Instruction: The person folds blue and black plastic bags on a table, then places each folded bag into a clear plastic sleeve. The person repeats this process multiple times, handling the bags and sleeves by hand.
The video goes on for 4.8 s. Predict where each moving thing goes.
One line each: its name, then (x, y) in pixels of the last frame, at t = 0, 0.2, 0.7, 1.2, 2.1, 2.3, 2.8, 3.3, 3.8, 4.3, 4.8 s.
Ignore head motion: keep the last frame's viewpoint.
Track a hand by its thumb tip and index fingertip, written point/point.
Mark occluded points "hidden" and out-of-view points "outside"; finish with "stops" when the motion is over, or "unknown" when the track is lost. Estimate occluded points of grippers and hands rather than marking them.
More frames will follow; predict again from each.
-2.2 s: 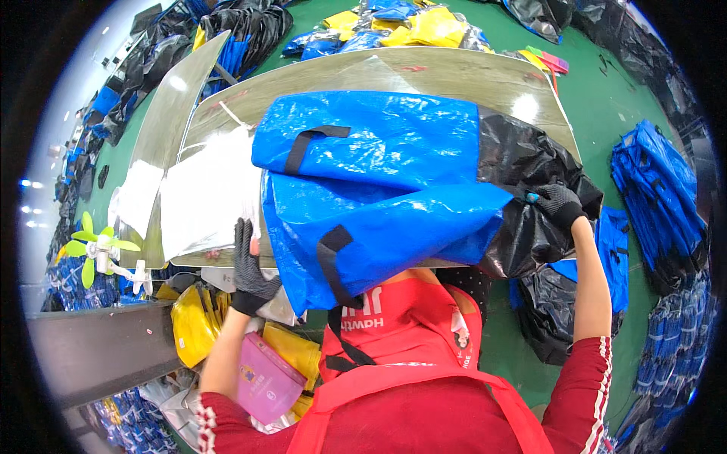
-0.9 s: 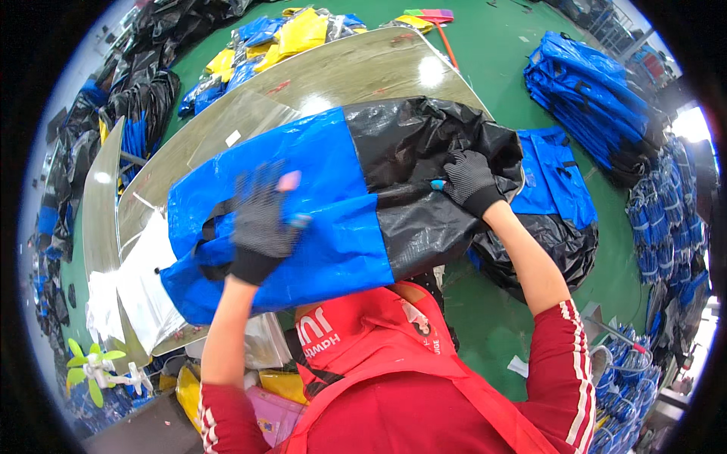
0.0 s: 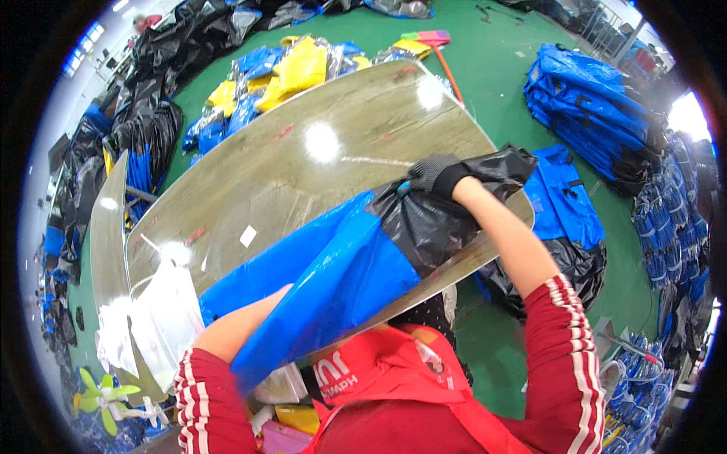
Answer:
blue and black plastic bag: (363, 259) (361, 267) (345, 261) (360, 260) (341, 269) (332, 267) (318, 267) (325, 264) (318, 269) (382, 237) (406, 246)
left hand: (360, 310)/(375, 290) (302, 319)/(316, 300) (207, 332)/(208, 324) (390, 271)/(383, 237) (440, 241)/(430, 209) (350, 291)/(338, 248) (320, 287)/(302, 251) (239, 301)/(213, 298) (214, 279)/(223, 265) (431, 253)/(428, 217) (423, 252)/(431, 210)
right hand: (406, 185)/(417, 178) (429, 184)/(442, 182) (435, 176)/(443, 174) (430, 187)/(445, 188) (418, 262)/(414, 216) (387, 262)/(364, 227) (362, 278)/(342, 228) (307, 261)/(309, 224) (327, 287)/(321, 268) (337, 300)/(336, 275) (415, 273)/(430, 225)

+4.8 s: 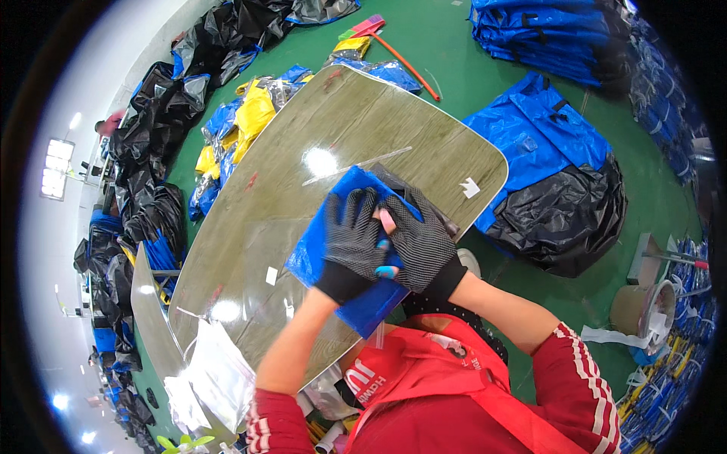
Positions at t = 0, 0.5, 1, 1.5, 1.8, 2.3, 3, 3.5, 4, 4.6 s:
blue and black plastic bag: (366, 247) (391, 248) (437, 180) (458, 266) (443, 266) (371, 357) (372, 358) (372, 358) (378, 358) (379, 363)
clear plastic sleeve with white label: (278, 278) (278, 278) (278, 278) (288, 277) (288, 281) (287, 298) (284, 295) (291, 298) (305, 293) (334, 320)
left hand: (394, 244)/(388, 201) (351, 198)/(363, 184) (396, 208)/(391, 202) (353, 290)/(342, 276) (343, 279)/(336, 277) (332, 331)/(326, 323) (327, 337)/(308, 324) (316, 343)/(297, 331) (325, 349)/(308, 330) (358, 387)/(343, 358)
right hand: (372, 272)/(372, 221) (441, 238)/(432, 209) (493, 182)/(475, 175) (498, 251)/(487, 229) (479, 245)/(471, 225) (388, 279)/(398, 276) (375, 289)/(378, 275) (377, 281)/(383, 282) (399, 278)/(405, 277) (399, 350)/(398, 306)

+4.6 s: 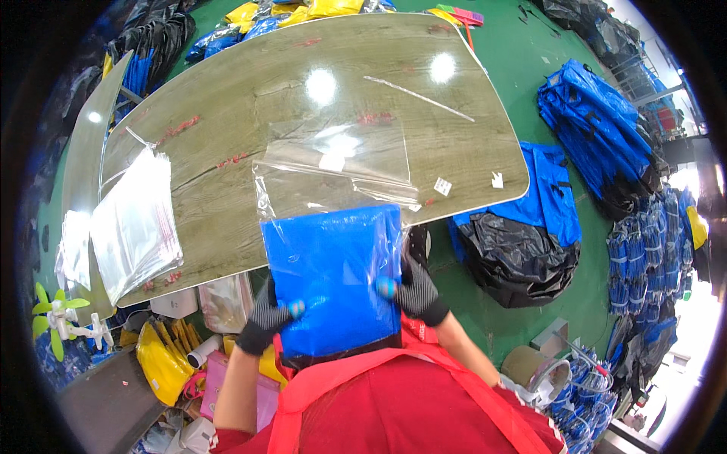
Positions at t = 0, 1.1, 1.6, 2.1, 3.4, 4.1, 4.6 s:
blue and black plastic bag: (336, 284) (347, 280) (346, 271) (349, 288) (358, 286) (359, 283) (346, 284)
clear plastic sleeve with white label: (335, 210) (339, 213) (340, 213) (355, 242) (353, 259) (361, 265) (350, 274)
left hand: (306, 301)/(291, 263) (300, 260)/(298, 241) (325, 318)/(309, 290) (310, 310)/(311, 279) (299, 288)/(303, 277) (320, 291)/(317, 265) (293, 274)/(297, 255)
right hand: (370, 279)/(382, 237) (396, 270)/(395, 247) (381, 322)/(392, 297) (390, 299)/(395, 259) (400, 295)/(399, 259) (415, 272)/(411, 246) (393, 279)/(386, 261)

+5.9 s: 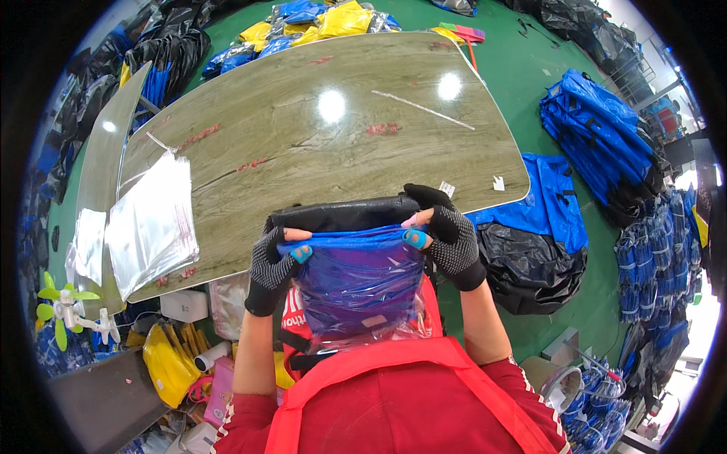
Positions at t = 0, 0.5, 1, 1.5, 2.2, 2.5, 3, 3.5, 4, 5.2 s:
blue and black plastic bag: (354, 267) (350, 273) (361, 284) (361, 279) (341, 279) (337, 243) (336, 253) (363, 277) (361, 280) (341, 256)
clear plastic sleeve with white label: (357, 286) (350, 279) (361, 284) (361, 279) (340, 273) (338, 247) (335, 256) (363, 277) (361, 280) (341, 256)
left hand: (307, 247)/(303, 237) (320, 228)/(307, 234) (332, 257)/(338, 229) (325, 259)/(325, 244) (306, 217)/(310, 204) (317, 215)/(311, 179) (275, 202)/(278, 196) (347, 204)/(345, 197) (343, 239)/(355, 227) (278, 187)/(287, 189)
right hand: (404, 237)/(409, 222) (404, 209)/(411, 203) (384, 216)/(372, 198) (390, 203)/(384, 203) (389, 171)/(392, 180) (362, 193)/(366, 174) (398, 188)/(398, 187) (389, 236)/(362, 185) (393, 228)/(380, 211) (402, 195)/(399, 180)

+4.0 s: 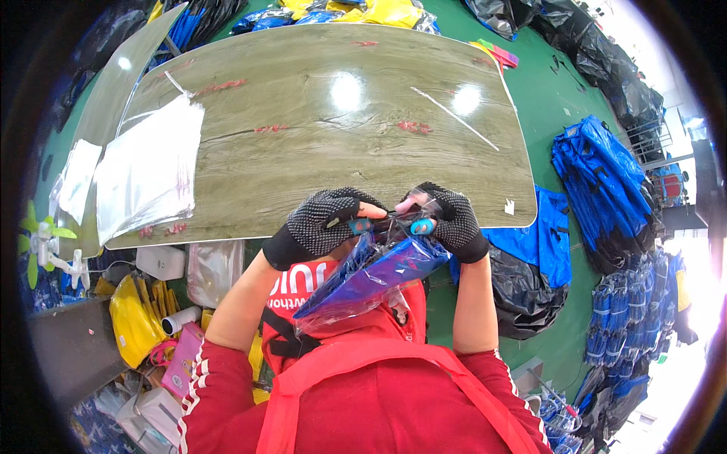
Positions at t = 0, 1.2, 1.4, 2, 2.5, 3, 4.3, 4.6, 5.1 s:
blue and black plastic bag: (373, 272) (352, 244) (346, 259) (357, 252) (365, 243) (360, 245) (370, 267) (301, 242) hidden
clear plastic sleeve with white label: (373, 272) (352, 244) (347, 246) (360, 240) (369, 222) (363, 228) (372, 255) (307, 227) hidden
blue and black plastic bag: (528, 263) (528, 263) (528, 263) (528, 263) (528, 263) (528, 263) (528, 263) (537, 254) (608, 197)
left hand: (362, 227)/(377, 217) (305, 157)/(312, 161) (292, 108)/(301, 130) (317, 177)/(316, 175) (313, 148)/(319, 151) (305, 128)/(323, 130) (325, 189)/(311, 148) (267, 144)/(274, 140) (313, 90)/(344, 99)
right hand: (419, 227)/(404, 207) (423, 196)/(424, 180) (427, 149)/(431, 135) (428, 149)/(376, 150) (447, 155)/(430, 160) (352, 137)/(341, 121) (397, 222)/(406, 178) (461, 254)/(481, 248) (594, 225)/(598, 212)

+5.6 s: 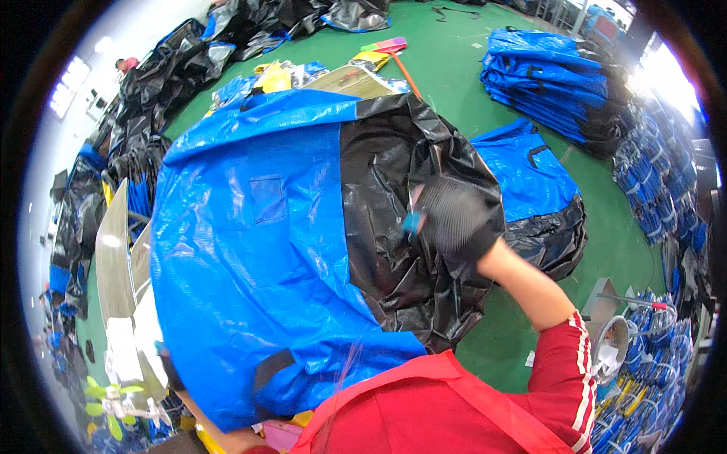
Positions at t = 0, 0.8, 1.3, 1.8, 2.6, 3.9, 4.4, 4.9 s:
blue and black plastic bag: (318, 244) (303, 231) (298, 224) (290, 216) (285, 223) (342, 236) (301, 264) (309, 244)
left hand: (186, 348)/(191, 331) (223, 390)/(228, 386) (182, 215)/(182, 214) (159, 208)/(160, 205) (146, 205)/(149, 198) (335, 366)/(323, 351) (280, 413)/(272, 411) (190, 204)/(195, 200)
right hand: (420, 230)/(424, 215) (480, 137)/(476, 140) (472, 148)/(490, 142) (453, 192)/(465, 197) (488, 159)/(487, 144) (357, 155)/(348, 121) (349, 157)/(344, 122) (353, 160)/(350, 126)

